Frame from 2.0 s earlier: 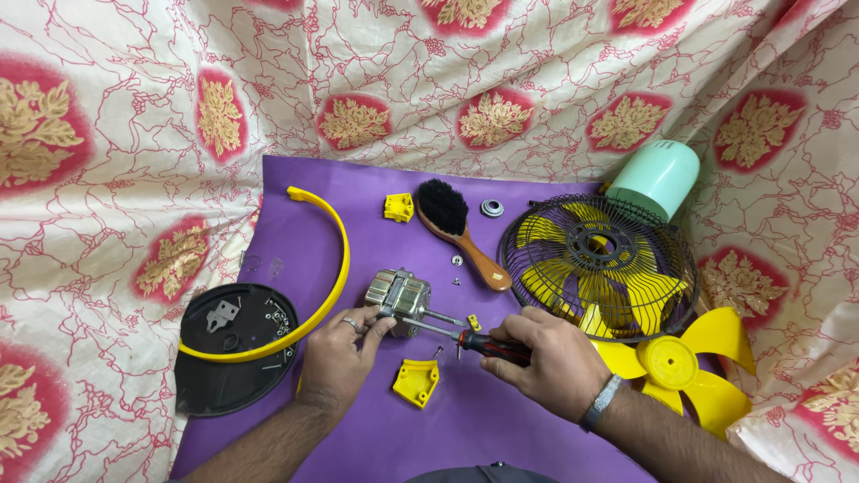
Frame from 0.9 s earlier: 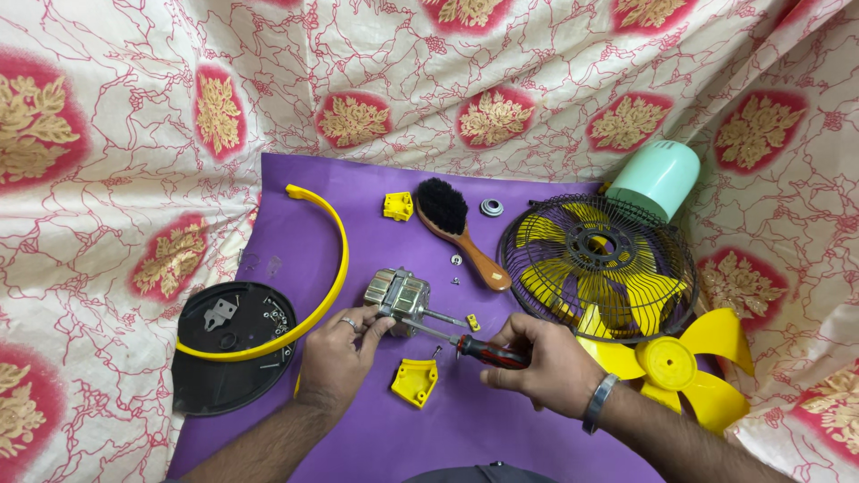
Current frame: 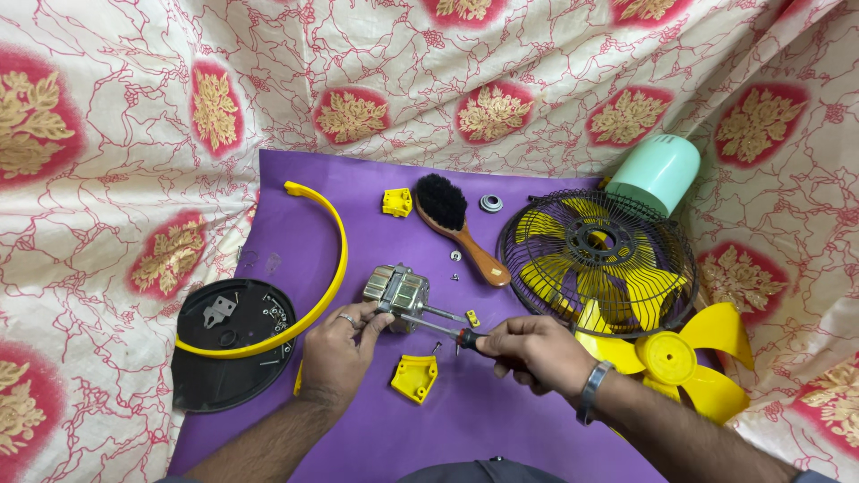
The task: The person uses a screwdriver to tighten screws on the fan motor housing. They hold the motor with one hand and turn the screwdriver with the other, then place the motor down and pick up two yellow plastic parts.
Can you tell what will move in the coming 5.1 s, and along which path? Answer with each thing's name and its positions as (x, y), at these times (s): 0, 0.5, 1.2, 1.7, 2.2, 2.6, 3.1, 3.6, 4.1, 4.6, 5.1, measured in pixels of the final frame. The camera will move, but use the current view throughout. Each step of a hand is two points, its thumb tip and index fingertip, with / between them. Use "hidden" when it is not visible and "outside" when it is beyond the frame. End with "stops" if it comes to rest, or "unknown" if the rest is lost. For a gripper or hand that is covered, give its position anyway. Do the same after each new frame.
left hand: (388, 318)/(374, 307) (388, 318)/(376, 308) (388, 317)/(376, 311) (388, 316)/(377, 312) (388, 320)/(378, 315) (384, 323)/(367, 306) (382, 321)/(402, 261) (394, 314)/(396, 259) stops
right hand: (484, 347)/(491, 351) (489, 351)/(496, 328) (476, 357)/(490, 337) (476, 366)/(496, 349) (469, 346)/(490, 349) (475, 367)/(490, 350) (488, 363)/(497, 341) (487, 354)/(497, 336) (485, 343)/(491, 343) (480, 348)/(494, 351) (491, 349)/(505, 362)

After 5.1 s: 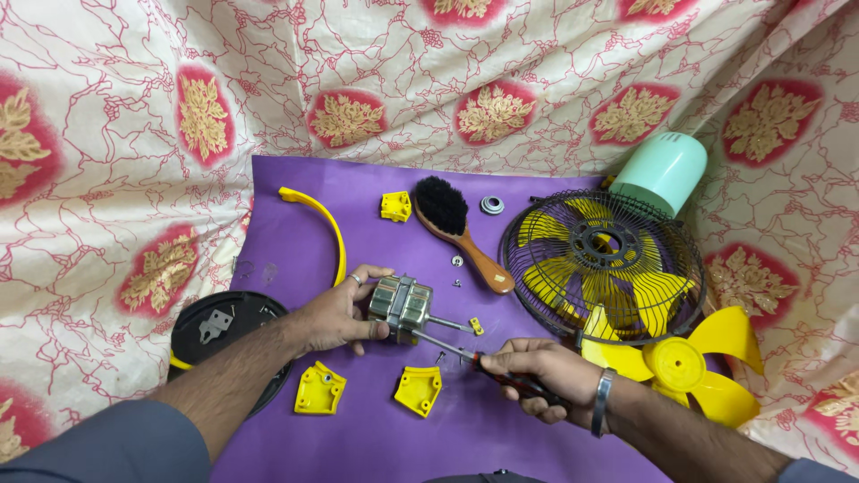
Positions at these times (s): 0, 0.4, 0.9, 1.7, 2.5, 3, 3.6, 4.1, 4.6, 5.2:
red and black screwdriver: (489, 364) (521, 330) (471, 306) hidden hidden (513, 349) stops
metal fan motor: (400, 307) (399, 310) (391, 316) (408, 292) (411, 249) stops
curved yellow plastic band: (340, 276) (340, 276) (340, 276) (340, 276) (329, 306) (342, 309) (394, 346) (389, 345) (393, 345) (399, 346)
yellow plastic bracket half with nut: (319, 390) (319, 390) (319, 390) (320, 387) (324, 383) (322, 394) (383, 413) (387, 408) (378, 434) (381, 419)
yellow plastic bracket half: (417, 389) (417, 389) (417, 389) (417, 389) (417, 389) (435, 391) (452, 378) stops
left hand: (391, 331)/(389, 272) (389, 329)/(377, 288) (329, 377)/(324, 359) (337, 417)/(310, 356) (310, 346)/(286, 318) (321, 394)/(297, 348) (344, 430)/(344, 385) (344, 420)/(346, 405) (343, 427)/(347, 409) (355, 428)/(359, 410)
right hand: (493, 361)/(508, 374) (533, 359)/(532, 334) (474, 347)/(474, 318) (453, 306)/(458, 304) (410, 321)/(430, 293) (443, 417)/(409, 371) (389, 445)/(384, 426) (388, 442)/(389, 398) (389, 466)/(390, 426) (372, 462)/(391, 428)

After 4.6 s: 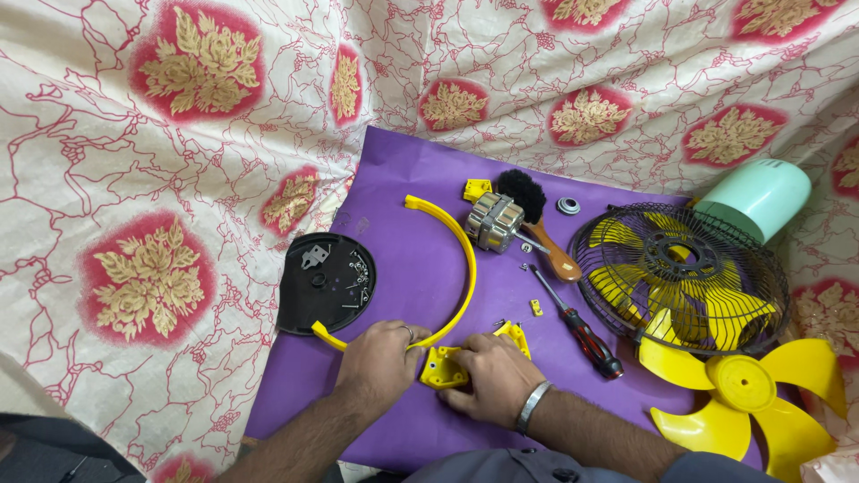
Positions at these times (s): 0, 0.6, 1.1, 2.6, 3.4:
yellow plastic bracket half with nut: (443, 368) (448, 355) (446, 350) (450, 350) hidden
yellow plastic bracket half: (514, 338) (514, 338) (514, 338) (504, 347) (466, 346)
left hand: (420, 348)/(424, 336) (431, 350)/(434, 338) (432, 342)/(430, 331) (421, 363)/(419, 351) (473, 361)/(475, 340)
right hand: (452, 392)/(456, 361) (439, 384)/(456, 363) (443, 377)/(461, 363) (491, 375)/(508, 347) (492, 328)/(476, 346)

